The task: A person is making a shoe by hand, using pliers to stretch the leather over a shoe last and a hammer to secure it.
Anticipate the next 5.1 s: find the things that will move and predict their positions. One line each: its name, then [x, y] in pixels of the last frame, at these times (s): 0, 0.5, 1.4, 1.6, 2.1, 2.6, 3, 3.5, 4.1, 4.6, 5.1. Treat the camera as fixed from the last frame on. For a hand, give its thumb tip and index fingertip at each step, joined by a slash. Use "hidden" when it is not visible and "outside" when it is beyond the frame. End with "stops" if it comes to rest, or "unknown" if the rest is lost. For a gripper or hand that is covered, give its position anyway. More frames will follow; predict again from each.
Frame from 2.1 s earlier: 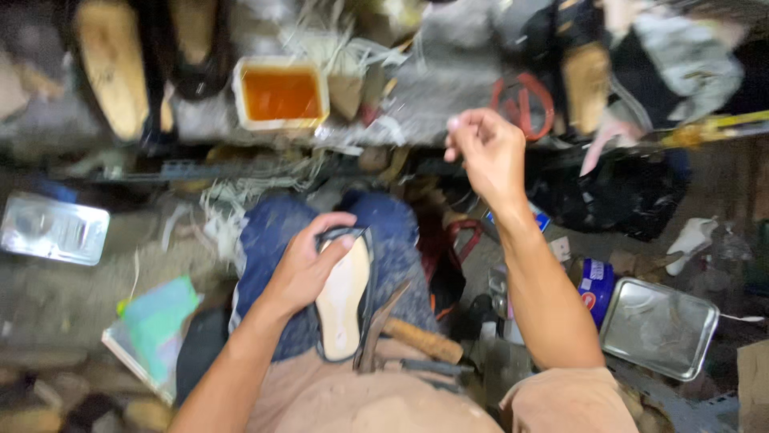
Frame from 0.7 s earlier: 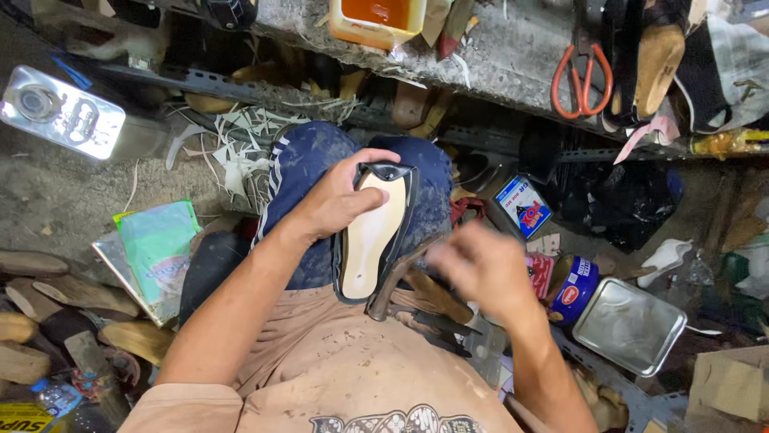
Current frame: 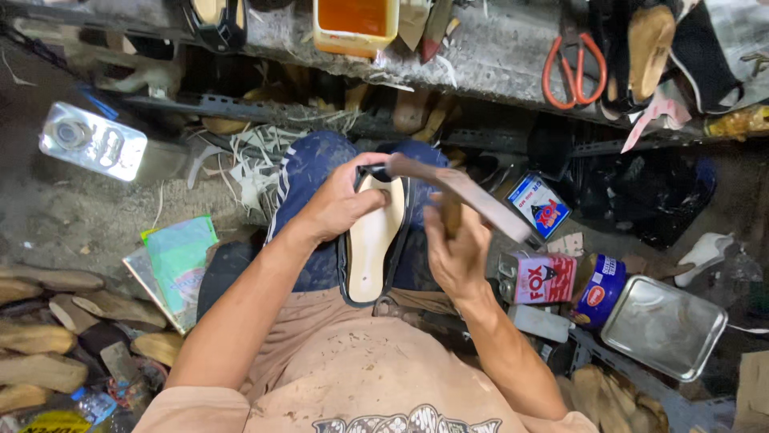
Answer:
wooden-handled cobbler's hammer: [454, 207] [452, 245] [431, 265] [431, 265] [431, 265] [431, 265] [431, 265] [431, 265] [431, 265] [507, 259] [443, 212]
left hand: [387, 202]/[397, 165] [385, 201]/[398, 165] [385, 199]/[400, 163] [385, 200]/[400, 162] [383, 198]/[397, 162] [379, 206]/[394, 171] [382, 204]/[386, 149] [378, 186]/[378, 168] [374, 177]/[374, 174] stops
right hand: [431, 207]/[437, 190] [459, 257]/[450, 267] [401, 175]/[402, 179] [400, 175]/[401, 180] [392, 170]/[397, 176] [446, 208]/[453, 213] [406, 188]/[406, 194] [384, 176]/[390, 179] [420, 215]/[435, 207] [474, 284]/[483, 249] [425, 233]/[430, 214]

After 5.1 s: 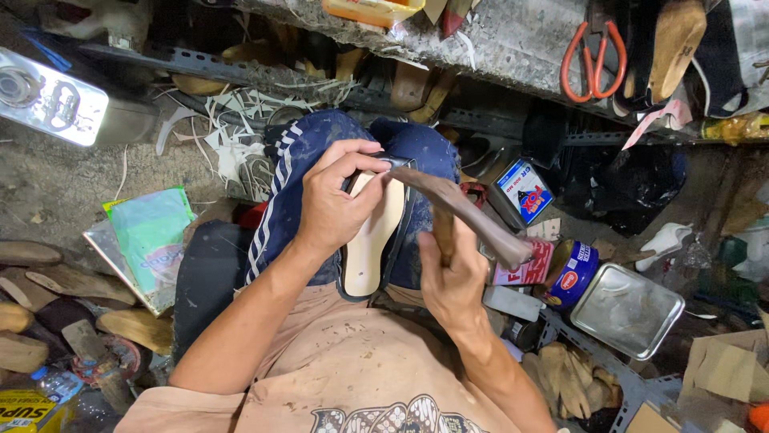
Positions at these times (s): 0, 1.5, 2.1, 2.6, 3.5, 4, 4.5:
black leather shoe on wooden last: [374, 231] [373, 231] [399, 245] [379, 213] [340, 224] [331, 202] [336, 209]
wooden-handled cobbler's hammer: [454, 216] [444, 220] [533, 59] [541, 76] stops
dark metal pliers: [411, 315] [411, 315] [411, 315] [405, 306] [436, 256] [436, 254] [423, 306]
left hand: [386, 179]/[387, 173] [393, 203]/[384, 153] [369, 252]/[351, 186] [387, 238]/[356, 182] [318, 259]/[375, 220] [308, 212]/[353, 178] [320, 244]/[374, 206]
right hand: [434, 238]/[440, 218] [409, 211]/[413, 186] [519, 82]/[540, 57] [422, 294]/[428, 294] [443, 258]/[415, 264] [435, 257]/[414, 262] [431, 325]/[440, 317]

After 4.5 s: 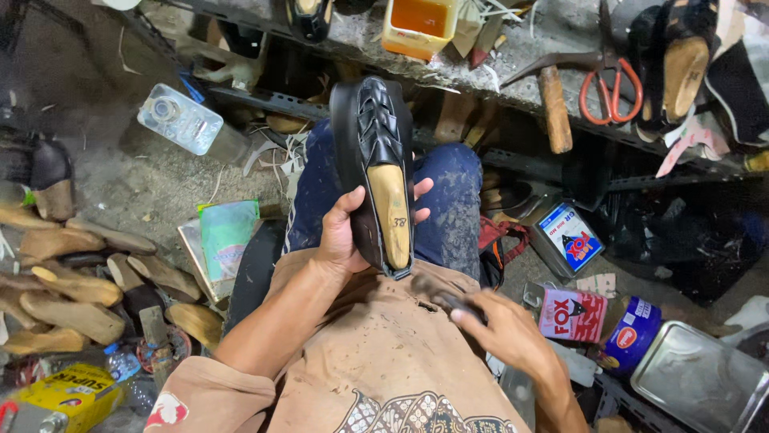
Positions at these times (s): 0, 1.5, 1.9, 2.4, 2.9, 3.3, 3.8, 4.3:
black leather shoe on wooden last: [377, 176] [372, 257] [376, 267] [349, 191] [339, 179] [342, 185] [362, 248] [410, 189]
left hand: [362, 198]/[408, 181] [337, 232]/[403, 225] [354, 233]/[406, 224] [310, 178]/[359, 151] [302, 174]/[349, 153] [306, 176]/[353, 155] [345, 210]/[423, 208] [310, 160]/[310, 123]
right hand: [457, 314]/[467, 313] [454, 210]/[449, 180] [439, 216]/[437, 173] [450, 221]/[450, 197] [443, 231]/[438, 215] [442, 235]/[436, 217] [439, 251]/[457, 194] [450, 235]/[467, 206]

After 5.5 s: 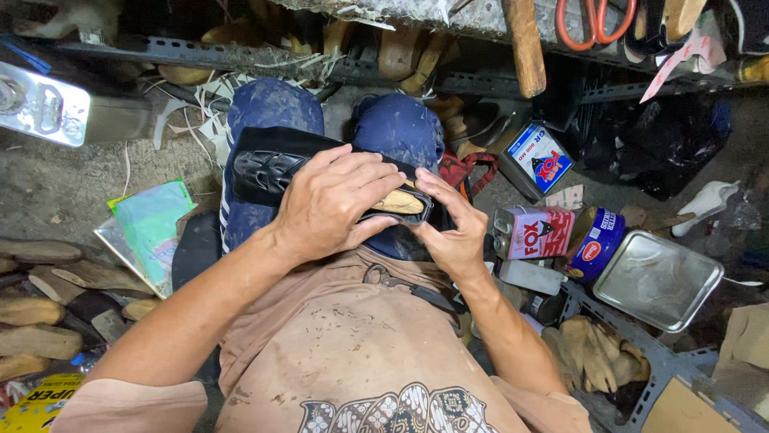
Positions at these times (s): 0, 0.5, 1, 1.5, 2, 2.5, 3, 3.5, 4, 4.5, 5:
black leather shoe on wooden last: [336, 183] [335, 182] [340, 180] [337, 178] [339, 178] [336, 181] [319, 176] [354, 201] [388, 278] [387, 233] [377, 271]
dark metal pliers: [415, 290] [415, 290] [415, 290] [415, 290] [415, 290] [415, 290] [403, 283] [459, 281] [478, 384] [467, 376] [487, 401]
left hand: [401, 225]/[402, 186] [399, 224]/[404, 187] [348, 206]/[350, 159] [365, 210]/[354, 155] [352, 200]/[357, 163] [355, 216]/[359, 176] [379, 212]/[415, 193] [389, 270]/[326, 143] [403, 307]/[409, 257] [408, 284]/[376, 191] [395, 304]/[421, 261]
right hand: [404, 220]/[418, 192] [401, 226]/[416, 187] [411, 203]/[422, 169] [408, 201]/[418, 167] [399, 213]/[414, 178] [419, 214]/[408, 188] [412, 288]/[424, 281] [442, 308]/[427, 277] [478, 408]/[462, 380] [463, 393]/[472, 404] [490, 406]/[491, 402]

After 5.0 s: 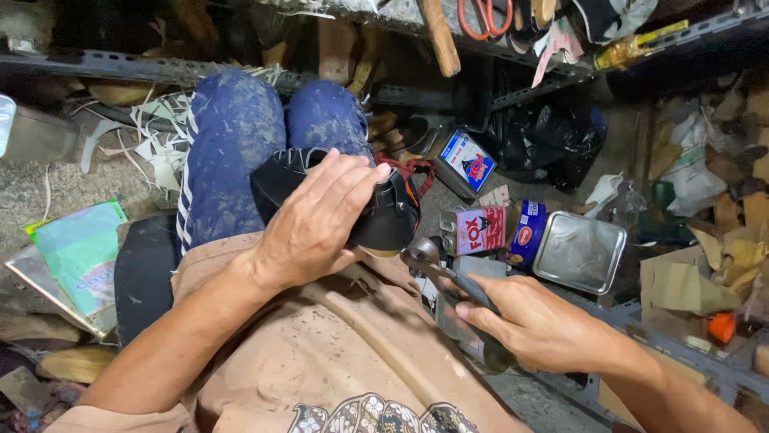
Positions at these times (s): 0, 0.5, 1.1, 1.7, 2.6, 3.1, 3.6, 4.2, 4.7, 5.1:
black leather shoe on wooden last: [342, 202] [349, 145] [293, 195] [307, 219] [210, 244] [229, 242] [207, 196] [299, 174] [313, 154] [299, 166]
dark metal pliers: [454, 289] [418, 228] [362, 266] [353, 271] [353, 271] [353, 271] [353, 271] [381, 256] [401, 239] [361, 238]
left hand: [362, 243]/[381, 175] [368, 178]/[343, 91] [319, 242]/[273, 135] [306, 273]/[306, 235] [136, 209]/[219, 149] [117, 225]/[221, 142] [98, 188]/[180, 124] [320, 248]/[292, 157] [316, 191]/[333, 134] [327, 198]/[328, 138]
right hand: [458, 313]/[459, 317] [428, 257]/[416, 260] [377, 278]/[370, 254] [381, 270]/[377, 232] [382, 211]/[375, 188] [352, 227]/[341, 210] [354, 228]/[342, 210] [385, 274]/[392, 265] [402, 264]/[387, 251] [370, 261]/[371, 241]

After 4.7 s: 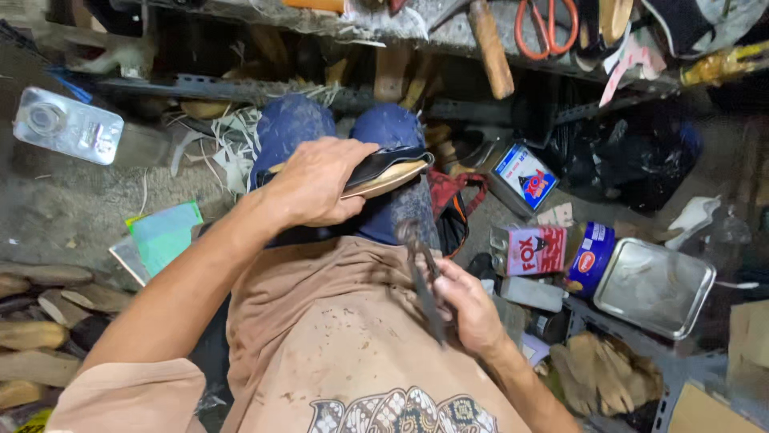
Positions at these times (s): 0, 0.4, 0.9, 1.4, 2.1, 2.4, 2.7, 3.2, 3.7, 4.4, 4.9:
black leather shoe on wooden last: [358, 174] [344, 185] [342, 201] [342, 207] [349, 170] [355, 161] [355, 158] [350, 176] [353, 180] [353, 169] [337, 158]
dark metal pliers: [423, 279] [378, 280] [385, 242] [391, 245] [388, 179] [407, 150] [410, 148] [418, 186] [437, 162] [461, 167] [330, 230]
left hand: [358, 210]/[378, 156] [368, 217]/[373, 159] [373, 223]/[379, 174] [374, 214]/[387, 182] [376, 197]/[385, 152] [375, 181]/[390, 141] [376, 178]/[394, 137] [390, 192]/[392, 152] [386, 169]/[386, 160] [377, 178]/[387, 143] [303, 212]/[281, 180]
right hand: [438, 288]/[425, 273] [405, 282]/[408, 262] [421, 284]/[420, 260] [430, 289]/[430, 266] [421, 239]/[418, 223] [413, 222]/[409, 212] [405, 215]/[402, 207] [407, 235]/[405, 228] [421, 240]/[423, 195] [419, 220]/[428, 179] [380, 259]/[378, 254]

